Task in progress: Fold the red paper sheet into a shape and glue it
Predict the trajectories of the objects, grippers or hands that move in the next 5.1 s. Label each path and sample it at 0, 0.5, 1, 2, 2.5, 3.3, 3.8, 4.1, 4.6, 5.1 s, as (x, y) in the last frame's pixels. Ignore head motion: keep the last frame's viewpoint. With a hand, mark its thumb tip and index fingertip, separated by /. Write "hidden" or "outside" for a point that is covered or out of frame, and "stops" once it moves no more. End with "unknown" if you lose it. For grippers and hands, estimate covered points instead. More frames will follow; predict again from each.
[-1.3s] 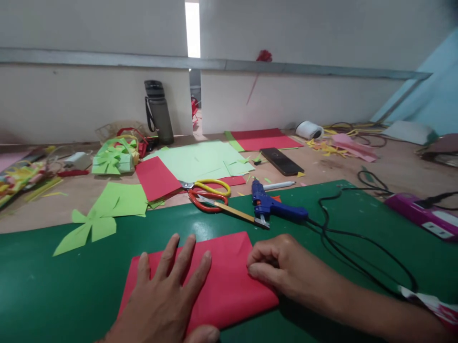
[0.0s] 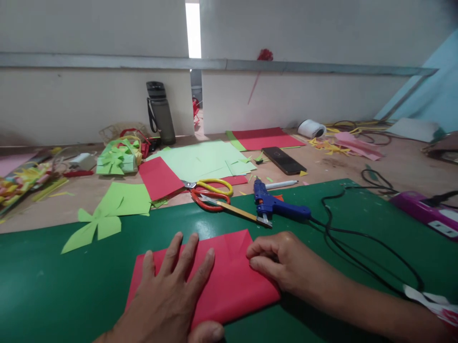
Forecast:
folded red paper sheet: (209, 282) (207, 280) (198, 284) (195, 291) (198, 293) (197, 297) (195, 296) (197, 297) (195, 300) (194, 295)
left hand: (232, 325)/(214, 254) (228, 328)/(214, 252) outside/(215, 258) outside/(225, 317) outside/(225, 310) outside/(237, 320) outside/(164, 341) outside/(214, 337) outside/(212, 334) outside/(203, 340)
right hand: (255, 258)/(255, 274) (247, 267)/(231, 266) outside/(213, 256) outside/(223, 262) outside/(225, 293) outside/(253, 324) outside/(241, 322) outside/(211, 321) outside/(236, 326) (211, 328)/(233, 335)

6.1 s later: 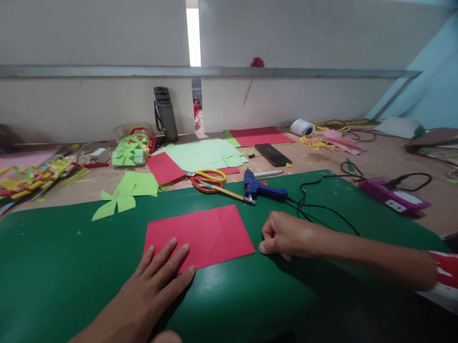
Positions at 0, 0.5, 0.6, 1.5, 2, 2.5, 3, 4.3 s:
folded red paper sheet: (198, 239) (203, 236) (202, 234) (201, 235) (198, 236) (194, 236) (196, 230) (177, 223)
left hand: outside/(199, 270) (191, 262)/(197, 250) (192, 245)/(186, 259) (190, 265)/(168, 289) (154, 275)/(120, 305) (164, 265)/(162, 268) (195, 255)/(195, 251) (177, 239)/(185, 245)
right hand: (264, 249)/(279, 250) (234, 250)/(239, 249) (232, 249)/(237, 249) (228, 246)/(237, 252) (227, 245)/(237, 252) (242, 259)/(233, 261) (236, 253)/(232, 259) (212, 230)/(209, 239)

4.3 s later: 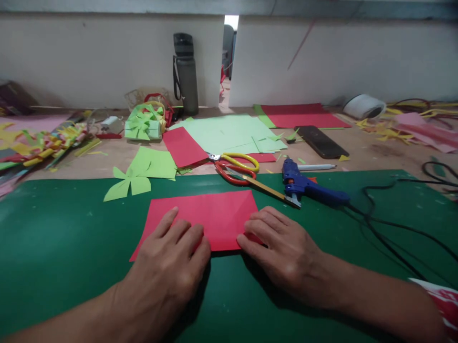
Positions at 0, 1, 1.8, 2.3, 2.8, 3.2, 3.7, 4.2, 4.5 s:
left hand: (203, 249)/(209, 252) (216, 232)/(204, 245) (213, 231)/(204, 242) (208, 233)/(204, 245) (204, 233)/(205, 244) (208, 235)/(207, 249) (206, 237)/(207, 249) (213, 232)/(206, 246) (205, 234)/(220, 234)
right hand: (251, 244)/(241, 249) (255, 227)/(265, 243) (258, 225)/(268, 239) (257, 226)/(267, 238) (262, 224)/(265, 238) (262, 225)/(264, 238) (264, 227)/(270, 243) (262, 225)/(267, 239) (265, 228)/(253, 232)

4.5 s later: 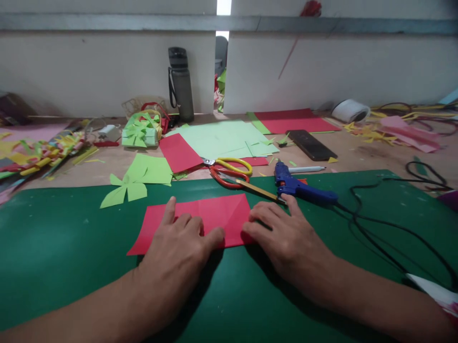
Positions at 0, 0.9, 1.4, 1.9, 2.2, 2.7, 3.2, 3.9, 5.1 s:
left hand: (200, 237)/(214, 237) (206, 251)/(227, 241) (203, 249)/(212, 247) (202, 252)/(210, 247) (201, 250)/(212, 245) (201, 248)/(210, 249) (189, 248)/(196, 255) (154, 249)/(142, 270) (154, 240)/(144, 255)
right hand: (257, 229)/(246, 233) (282, 251)/(264, 245) (237, 248)/(249, 259) (224, 250)/(243, 259) (247, 244)/(266, 253) (271, 239)/(291, 252) (225, 242)/(226, 244) (223, 231)/(236, 240) (222, 228)/(236, 238)

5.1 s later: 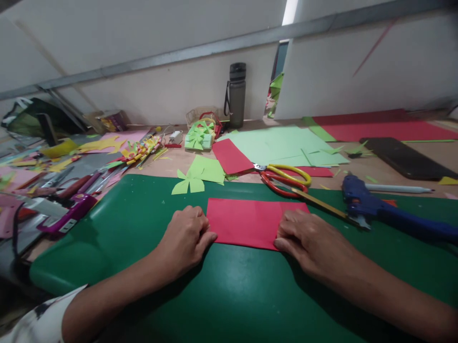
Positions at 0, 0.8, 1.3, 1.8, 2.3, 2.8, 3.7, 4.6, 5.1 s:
left hand: (212, 230)/(204, 240) (220, 237)/(257, 242) (218, 241)/(253, 245) (172, 236)/(192, 227) (255, 246)/(238, 259) (262, 251)/(238, 260) (200, 240)/(175, 250) (239, 314)/(249, 248) (235, 307)/(250, 248)
right hand: (276, 236)/(293, 250) (280, 238)/(286, 246) (280, 240)/(286, 246) (279, 238)/(286, 246) (272, 236)/(276, 243) (273, 237)/(278, 245) (272, 236)/(279, 246) (267, 245)/(269, 235) (301, 248)/(298, 239)

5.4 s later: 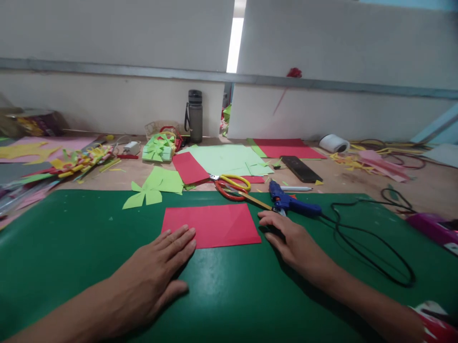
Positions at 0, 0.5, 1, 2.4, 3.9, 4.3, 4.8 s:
folded red paper sheet: (210, 227) (207, 223) (191, 226) (204, 218) (201, 216) stops
left hand: (185, 278)/(200, 243) (169, 243)/(188, 234) (208, 253)/(207, 256) (217, 267)/(214, 255) (222, 315)/(217, 252) (223, 310)/(218, 252) (224, 311)/(218, 253)
right hand: (267, 234)/(259, 231) (262, 238)/(260, 244) (234, 259)/(230, 263) (226, 246)/(233, 258) (228, 229)/(236, 240) stops

